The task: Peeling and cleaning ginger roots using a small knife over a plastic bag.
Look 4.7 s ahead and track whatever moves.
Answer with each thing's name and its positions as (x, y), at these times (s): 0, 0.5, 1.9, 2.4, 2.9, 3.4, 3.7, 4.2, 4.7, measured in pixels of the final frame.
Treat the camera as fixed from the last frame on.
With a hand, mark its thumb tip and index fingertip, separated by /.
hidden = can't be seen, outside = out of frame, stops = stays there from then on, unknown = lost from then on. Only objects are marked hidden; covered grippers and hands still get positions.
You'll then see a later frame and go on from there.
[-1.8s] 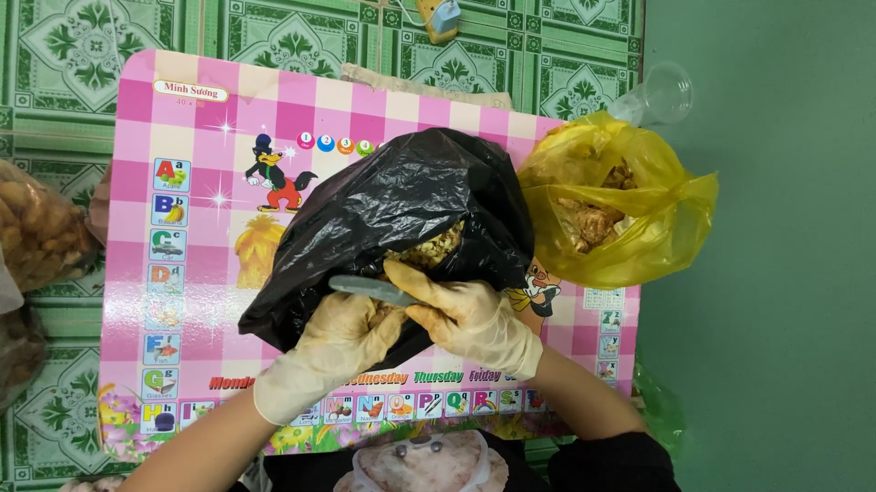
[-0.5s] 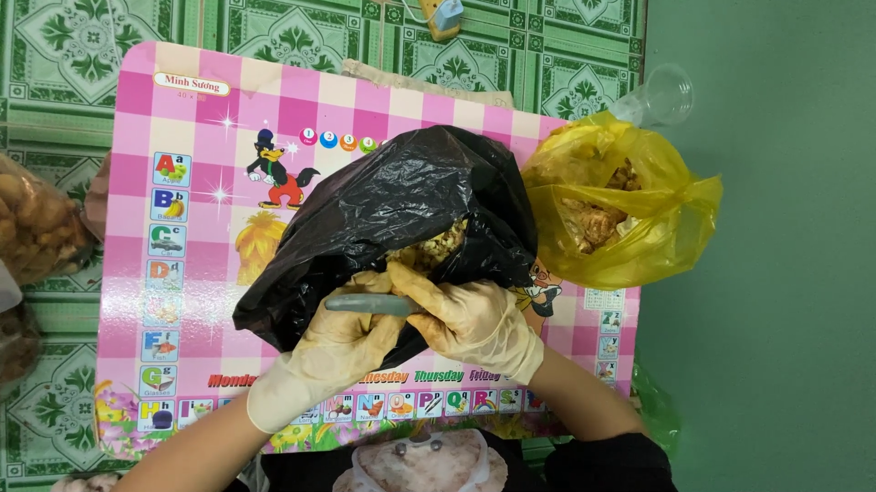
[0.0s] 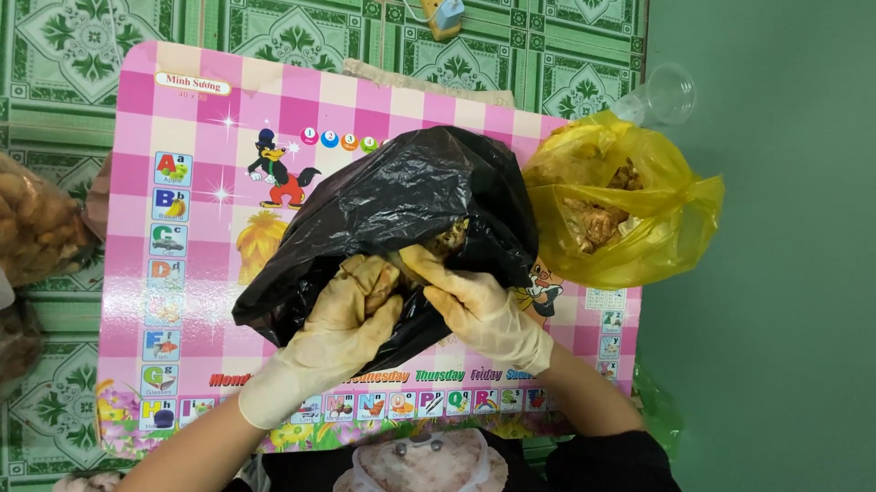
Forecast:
small knife: (413, 275) (387, 301) (396, 305) (398, 313) (392, 311) (422, 272) (416, 276) (394, 323) (402, 303)
ginger root piece: (382, 287) (376, 287) (389, 289) (394, 294) (392, 294) (393, 303) (386, 296) (389, 312) (388, 314)
left hand: (406, 293)/(405, 300) (408, 297)/(385, 295) (390, 286)/(389, 279) (407, 310)/(391, 300) (409, 317)/(395, 305) (418, 320)/(404, 309) (407, 308)/(386, 332) (396, 323)/(398, 314) (392, 300)/(379, 294)
right hand: (422, 292)/(405, 259) (424, 311)/(404, 262) (426, 321)/(408, 265) (434, 326)/(415, 275) (433, 324)/(411, 279) (446, 305)/(429, 295) (442, 300)/(427, 251) (424, 335)/(394, 294) (424, 320)/(398, 294)

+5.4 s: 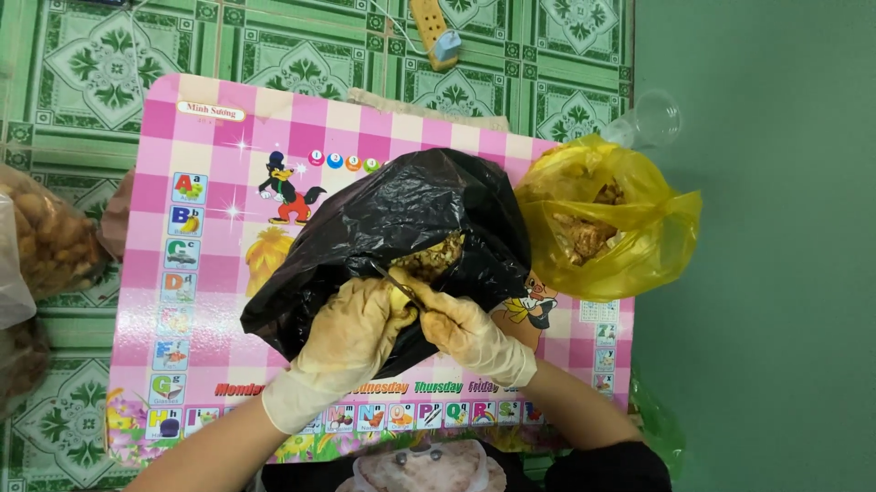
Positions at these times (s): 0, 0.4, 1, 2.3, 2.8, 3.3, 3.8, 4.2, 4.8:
small knife: (404, 288) (405, 300) (426, 255) (388, 293) (389, 309) (385, 299) (382, 295) (415, 274) (394, 304)
left hand: (404, 317)/(393, 301) (405, 327)/(400, 323) (399, 311)/(403, 307) (391, 312)/(397, 285) (383, 310)/(393, 287) (406, 306)/(417, 294) (420, 307)/(426, 303) (423, 323)/(419, 315) (423, 324)/(413, 330)
right hand: (425, 316)/(409, 280) (422, 327)/(405, 288) (442, 285)/(448, 295) (418, 306)/(400, 280) (422, 322)/(402, 272) (417, 314)/(399, 281) (420, 307)/(404, 284) (428, 285)/(415, 259) (425, 321)/(406, 271)

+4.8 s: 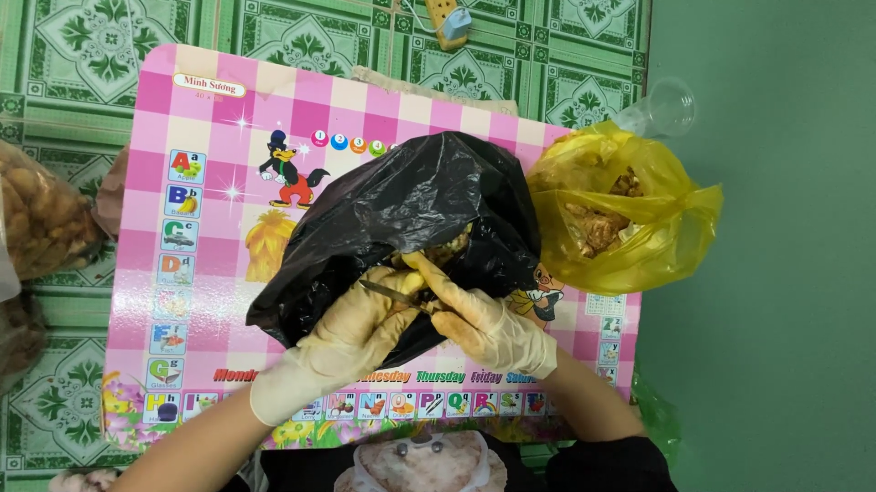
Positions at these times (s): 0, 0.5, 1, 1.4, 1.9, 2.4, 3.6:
small knife: (401, 297) (399, 282) (401, 297) (396, 280) (429, 265) (424, 266) (397, 315)
left hand: (430, 317)/(420, 323) (430, 314)/(428, 317) (415, 308)/(419, 308) (409, 304)/(419, 300) (423, 315)/(416, 320) (406, 314)/(418, 309) (416, 338)/(418, 289)
right hand: (433, 314)/(414, 262) (430, 304)/(408, 265) (429, 312)/(409, 261) (426, 297)/(411, 269) (444, 283)/(442, 250) (440, 281)/(428, 253) (434, 322)/(414, 259)

